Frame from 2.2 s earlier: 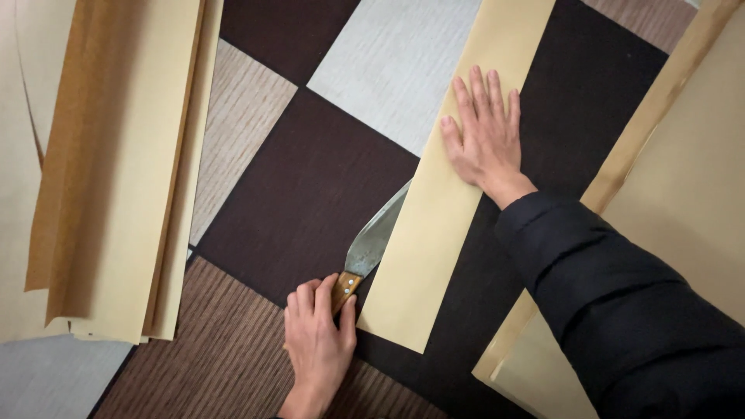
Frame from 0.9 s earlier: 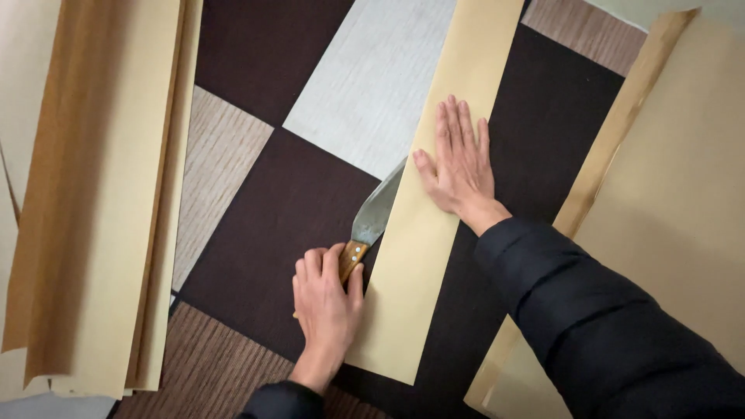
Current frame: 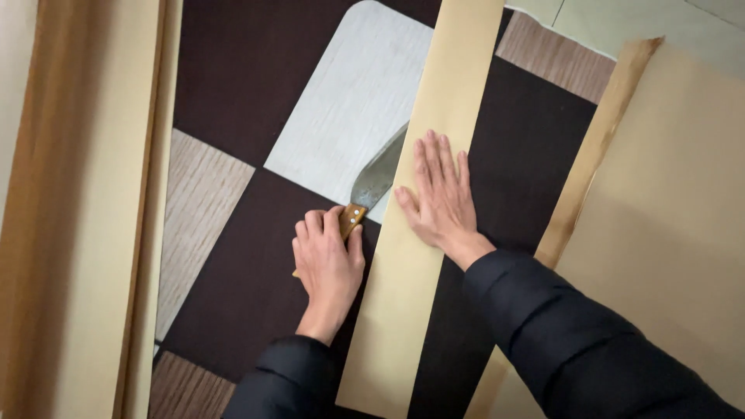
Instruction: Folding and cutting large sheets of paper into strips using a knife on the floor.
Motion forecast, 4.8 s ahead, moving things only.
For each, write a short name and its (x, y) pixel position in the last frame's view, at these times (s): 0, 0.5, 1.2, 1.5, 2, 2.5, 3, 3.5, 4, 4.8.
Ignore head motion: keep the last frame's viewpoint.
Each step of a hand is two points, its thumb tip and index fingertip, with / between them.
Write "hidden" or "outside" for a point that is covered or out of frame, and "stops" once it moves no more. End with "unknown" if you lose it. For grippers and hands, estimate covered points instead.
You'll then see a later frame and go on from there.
wooden-handled knife: (367, 192) (384, 130) (401, 43) (403, 22) outside (379, 61) (356, 177) stops
long tan paper strip: (427, 200) (427, 200) (427, 200) (427, 200) (427, 200) (427, 200) (427, 200) (435, 183) (417, 202) (412, 281)
left hand: (361, 232)/(343, 211) (371, 188)/(352, 168) (378, 120)/(360, 99) (380, 101)/(362, 82) (383, 69)/(370, 50) (362, 134)/(338, 117) (327, 291)/(293, 266) (389, 368)/(345, 328) (364, 371)/(360, 343) outside
right hand: (400, 190)/(418, 142) (396, 195)/(413, 146) (388, 192)/(405, 142) (386, 192)/(403, 144) (384, 192)/(404, 145) (419, 189)/(441, 136) (446, 210)/(468, 172) (415, 307)/(438, 271) (434, 319)/(445, 296) (442, 233)/(431, 233)

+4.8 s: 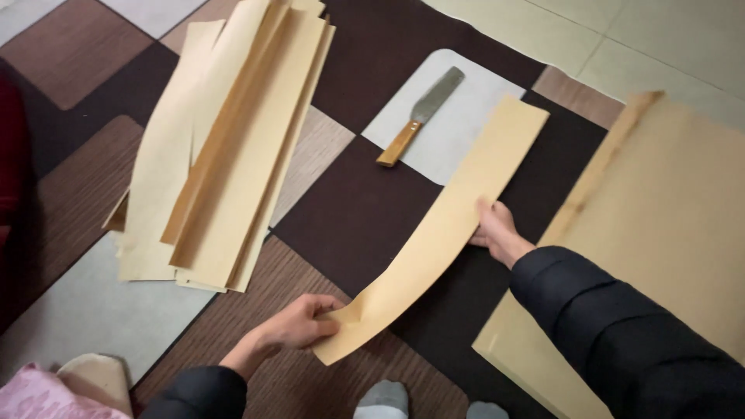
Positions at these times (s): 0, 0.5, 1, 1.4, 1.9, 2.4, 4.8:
long tan paper strip: (452, 227) (360, 187) (281, 180) (274, 160) (275, 153) stops
left hand: (332, 329)/(346, 324) (261, 317)/(261, 302) (218, 303)/(213, 298) (201, 258)/(193, 253) (431, 229)/(426, 188) (479, 188)/(475, 179) (466, 200)/(456, 177)
right hand: (479, 200)/(471, 208) (400, 159)/(403, 139) (301, 173)/(310, 165) (341, 201)/(344, 196) (399, 198)/(371, 189) (508, 198)/(474, 174) unknown

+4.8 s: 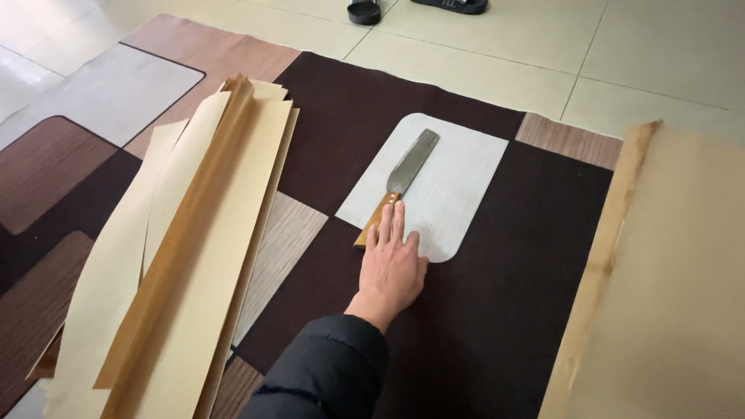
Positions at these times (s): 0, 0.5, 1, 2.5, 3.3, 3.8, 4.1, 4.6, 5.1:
wooden-handled knife: (398, 185) (398, 185) (398, 185) (398, 185) (398, 185) (398, 185) (374, 194) (302, 252) (293, 256)
large tan paper sheet: (681, 303) (681, 303) (681, 303) (694, 339) (578, 311) (564, 296) stops
left hand: (423, 262)/(411, 238) (418, 251)/(408, 225) (411, 256)/(403, 240) (484, 296)/(478, 298) (385, 327)/(377, 331) (376, 259)/(356, 242) (362, 246)/(358, 213) (295, 315)/(285, 279) (360, 380)/(348, 345)

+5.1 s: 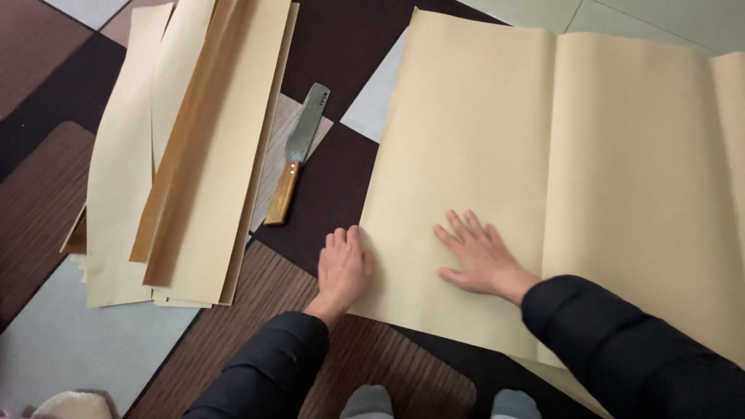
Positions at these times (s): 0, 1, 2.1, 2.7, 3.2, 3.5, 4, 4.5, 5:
large tan paper sheet: (547, 198) (539, 178) (531, 192) (533, 199) (531, 200) (530, 201) (531, 203) (525, 200) (527, 197)
left hand: (365, 257)/(354, 230) (406, 256)/(410, 217) (396, 267)/(404, 229) (392, 285)/(402, 245) (392, 285)/(403, 247) (392, 286)/(403, 248) (392, 289)/(403, 250) (383, 295)/(393, 260) (383, 301)/(393, 267)
right hand: (442, 273)/(440, 229) (428, 212)/(431, 222) (429, 247)/(441, 253) (433, 248)/(445, 253) (434, 248)/(446, 256) (434, 250)/(447, 257) (434, 251)/(448, 260) (429, 253)/(449, 263) (398, 273)/(386, 253)

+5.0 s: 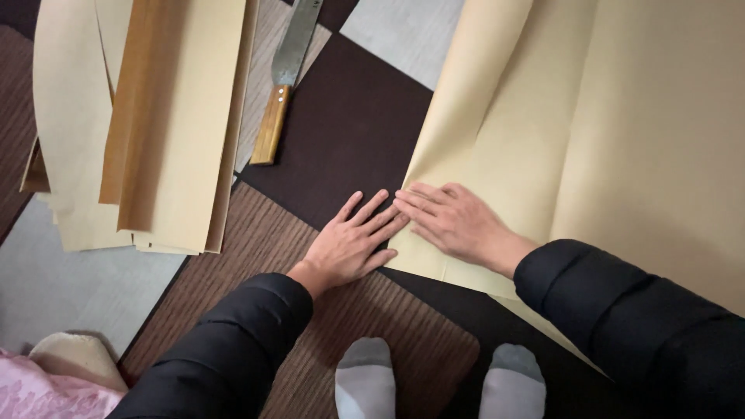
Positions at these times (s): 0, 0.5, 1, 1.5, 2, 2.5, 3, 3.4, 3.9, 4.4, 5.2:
large tan paper sheet: (576, 128) (577, 121) (556, 125) (554, 122) (549, 131) (560, 94) (560, 83) (552, 92) (571, 74) (569, 83) (578, 55)
left hand: (394, 254)/(406, 216) (393, 250)/(407, 211) (369, 257)/(385, 220) (371, 211)/(396, 184) (339, 302)/(369, 281) (384, 209)/(396, 170) (380, 208)/(394, 172) (378, 208)/(391, 172) (388, 199)/(394, 163) (419, 104)/(427, 58) (418, 105)/(428, 58)
right hand: (412, 224)/(398, 201) (426, 171)/(406, 151) (403, 194)/(388, 174) (412, 164)/(395, 138) (408, 166)/(392, 142) (409, 162)/(393, 139) (421, 78)/(414, 51) (396, 166)/(380, 140) (436, 39)/(430, 7) (431, 48)/(420, 17) (430, 14)/outside

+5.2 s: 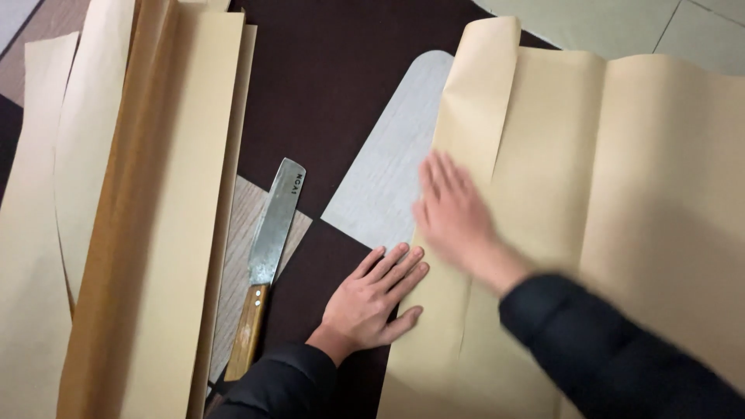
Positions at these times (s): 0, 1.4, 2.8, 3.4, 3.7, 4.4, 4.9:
wooden-handled knife: (263, 268) (263, 268) (263, 268) (263, 268) (263, 268) (277, 262) outside
large tan paper sheet: (582, 274) (584, 272) (561, 287) stops
left hand: (417, 309)/(424, 260) (416, 315)/(425, 267) (409, 298)/(413, 255) (379, 375)/(393, 340) (377, 412)/(388, 373) (285, 307)/(265, 272) outside
right hand: (418, 201)/(428, 160) (409, 182)/(431, 140) (420, 303)/(420, 260) (419, 326)/(415, 282) (418, 323)/(423, 280) (416, 325)/(417, 283) (413, 330)/(415, 289)

